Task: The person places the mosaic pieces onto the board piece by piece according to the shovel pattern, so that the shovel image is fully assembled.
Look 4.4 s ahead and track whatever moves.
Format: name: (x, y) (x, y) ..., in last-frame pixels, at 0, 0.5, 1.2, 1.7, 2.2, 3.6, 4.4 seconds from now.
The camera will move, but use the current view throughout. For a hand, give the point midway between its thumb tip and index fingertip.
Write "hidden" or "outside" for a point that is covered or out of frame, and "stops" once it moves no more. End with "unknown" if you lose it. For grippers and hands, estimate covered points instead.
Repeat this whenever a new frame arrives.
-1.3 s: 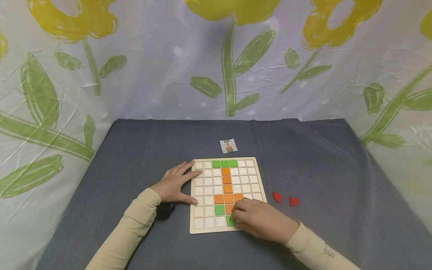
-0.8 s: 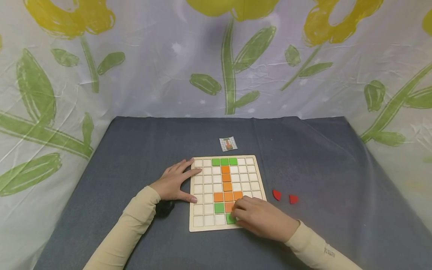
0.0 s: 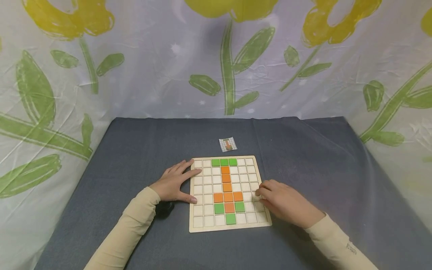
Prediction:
red quarter-circle mosaic piece: (276, 194) (276, 194) (266, 193) (236, 207) (221, 221) hidden (220, 219)
right hand: (253, 197) (270, 193) (259, 195) (232, 208) (217, 222) (215, 220) (271, 199)

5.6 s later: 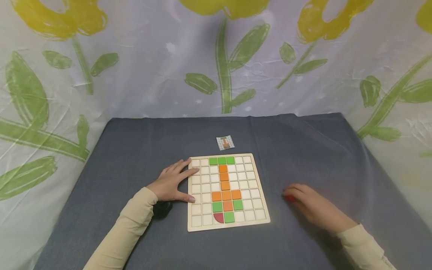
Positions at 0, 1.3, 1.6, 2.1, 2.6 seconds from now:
red quarter-circle mosaic piece: (290, 198) (285, 198) (281, 195) (263, 202) hidden
right hand: (282, 197) (277, 198) (273, 195) (256, 203) unknown

